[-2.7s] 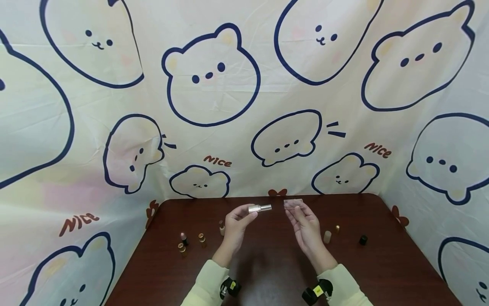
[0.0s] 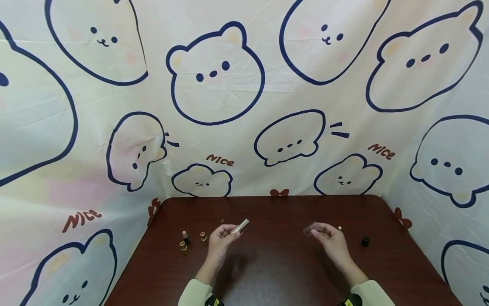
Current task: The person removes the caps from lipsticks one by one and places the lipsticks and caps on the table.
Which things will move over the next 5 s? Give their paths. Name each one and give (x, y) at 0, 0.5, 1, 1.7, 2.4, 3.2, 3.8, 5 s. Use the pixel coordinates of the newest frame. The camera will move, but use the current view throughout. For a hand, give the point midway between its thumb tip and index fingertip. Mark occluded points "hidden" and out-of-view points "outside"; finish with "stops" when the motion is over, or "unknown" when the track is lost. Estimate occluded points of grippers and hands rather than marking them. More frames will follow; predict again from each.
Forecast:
silver lipstick tube: (240, 227) (237, 225) (234, 226) (229, 228) (223, 233) (220, 237) (219, 238) (218, 243)
clear pink lipstick cap: (310, 229) (315, 232) (318, 236) (320, 240) stops
left hand: (233, 231) (229, 229) (228, 228) (224, 232) (220, 238) (217, 241) (216, 241) (215, 245)
right hand: (307, 228) (310, 232) (313, 235) (315, 237) (314, 239) (313, 242) stops

